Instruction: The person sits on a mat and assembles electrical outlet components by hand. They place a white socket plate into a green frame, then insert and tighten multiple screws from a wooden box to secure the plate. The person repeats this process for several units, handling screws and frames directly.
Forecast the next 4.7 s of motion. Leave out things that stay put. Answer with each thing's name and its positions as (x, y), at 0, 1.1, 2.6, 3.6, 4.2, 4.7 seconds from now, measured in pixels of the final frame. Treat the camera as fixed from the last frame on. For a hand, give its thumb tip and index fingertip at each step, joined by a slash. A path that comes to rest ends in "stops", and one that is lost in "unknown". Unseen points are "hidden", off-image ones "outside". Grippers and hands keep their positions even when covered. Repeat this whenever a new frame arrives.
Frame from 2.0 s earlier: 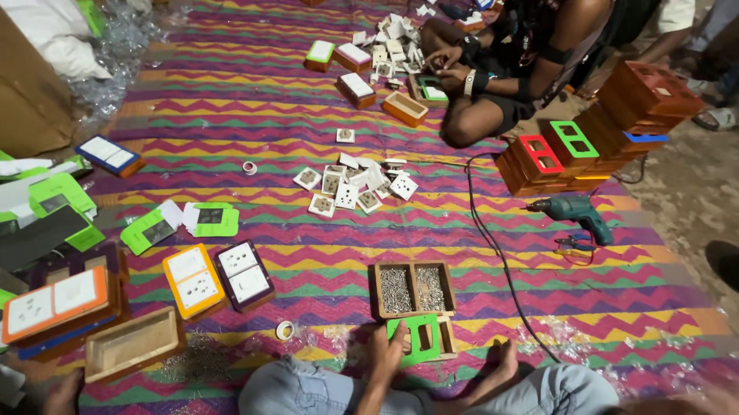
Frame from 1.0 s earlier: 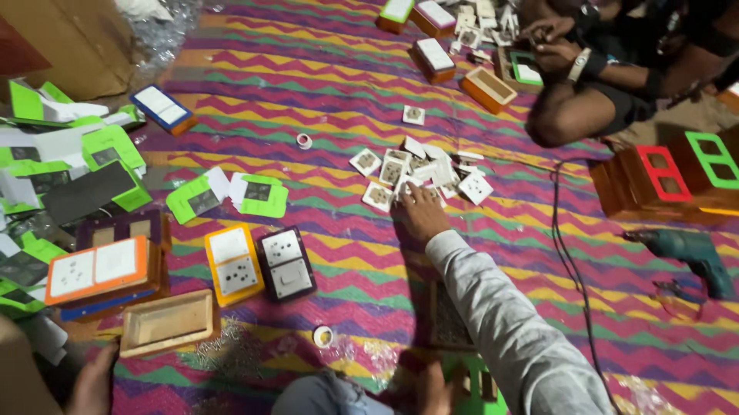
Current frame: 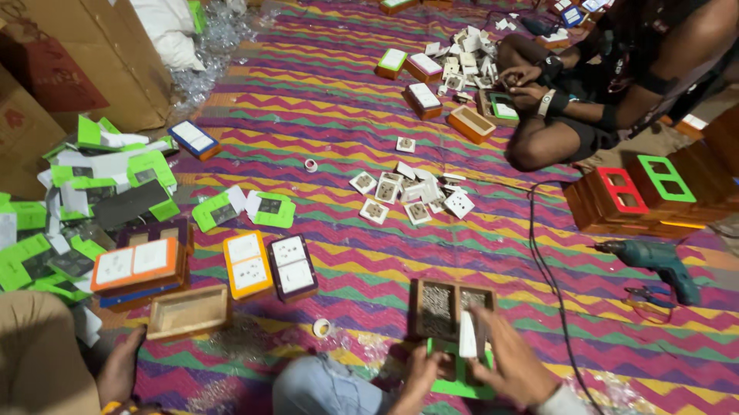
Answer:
green two-slot frame: (460, 369) (483, 360) (474, 360) stops
white socket plate: (468, 334) (470, 371) (461, 359) (456, 360) stops
left hand: (372, 320)/(395, 329) (466, 351)/(466, 345) (468, 356)/(458, 338) (473, 356)/(451, 331) stops
right hand: (469, 361)/(474, 308) (464, 393)/(464, 343) (487, 358)/(500, 329) (491, 354)/(503, 333) (489, 353)/(490, 345) (489, 353)/(491, 344)

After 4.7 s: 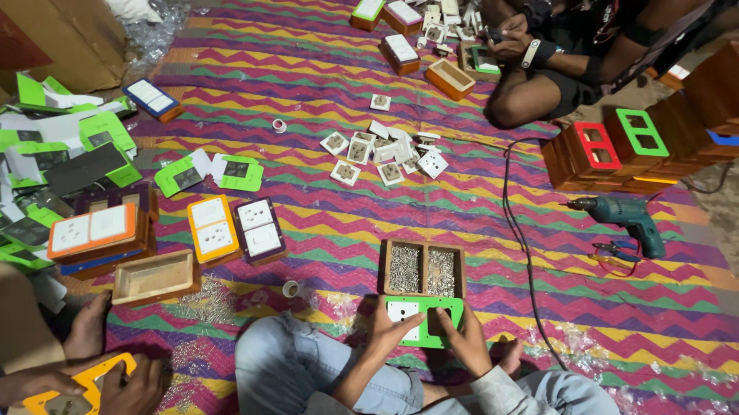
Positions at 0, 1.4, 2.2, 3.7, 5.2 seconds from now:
right hand: (441, 312)/(445, 303) (438, 312)/(444, 304) (437, 313)/(441, 306) (454, 300)/(447, 297) (438, 309)/(439, 307)

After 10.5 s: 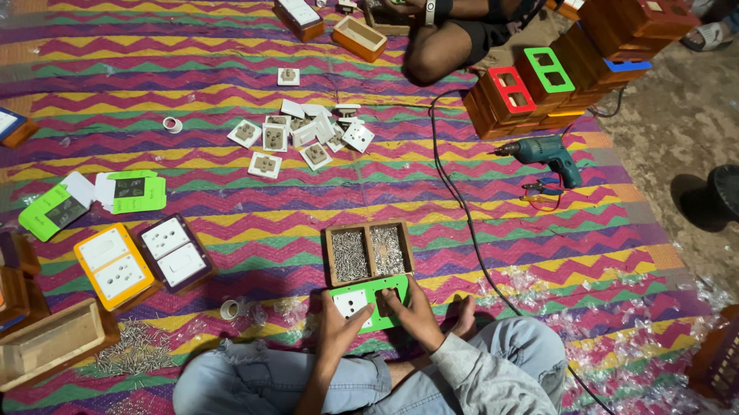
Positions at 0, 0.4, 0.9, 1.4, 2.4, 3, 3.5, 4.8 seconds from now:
right hand: (384, 292)/(388, 286) (387, 289)/(390, 285) (386, 292)/(390, 286) (384, 293)/(388, 288) (384, 293)/(387, 287) (385, 293)/(388, 286) (384, 292)/(386, 285) (406, 248)/(401, 237)

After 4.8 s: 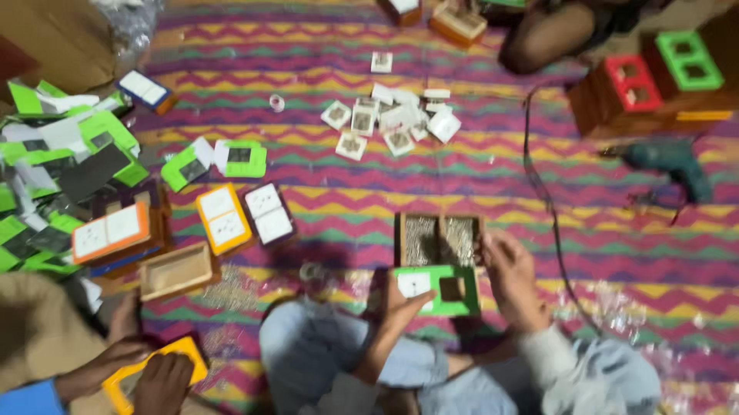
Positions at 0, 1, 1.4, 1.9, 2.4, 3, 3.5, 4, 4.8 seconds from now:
right hand: (485, 240)/(481, 228) (456, 276)/(449, 278) stops

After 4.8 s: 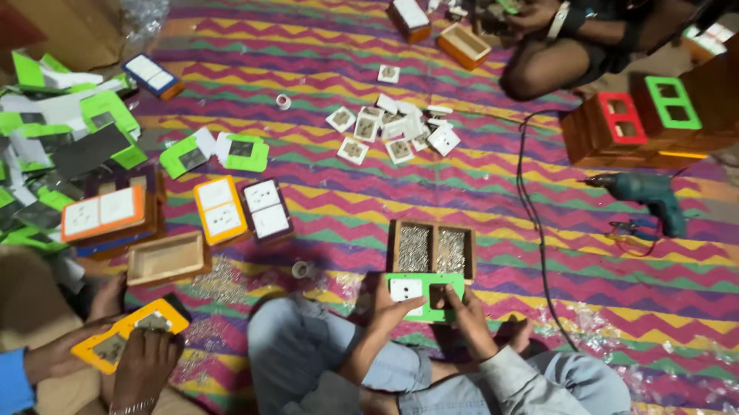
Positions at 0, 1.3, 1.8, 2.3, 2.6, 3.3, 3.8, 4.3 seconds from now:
green two-slot frame: (425, 296) (425, 298) (425, 298) (426, 298) (425, 297) (425, 298) (441, 299) (444, 302)
white socket plate: (406, 295) (406, 295) (406, 295) (406, 297) (407, 296) (406, 297) (423, 298) (424, 307)
left hand: (428, 295)/(409, 271) (425, 298)/(405, 275) (424, 298)/(405, 275) (425, 297)/(405, 275) (425, 299)/(406, 275) (425, 299)/(406, 278) (404, 287)/(411, 279) (420, 311)/(420, 295)
right hand: (448, 286)/(442, 289) (450, 287)/(442, 292) (449, 287)/(443, 291) (451, 287)/(444, 291) (450, 287)/(443, 291) (451, 288)/(444, 291) (470, 288)/(464, 296) (474, 286)/(464, 290)

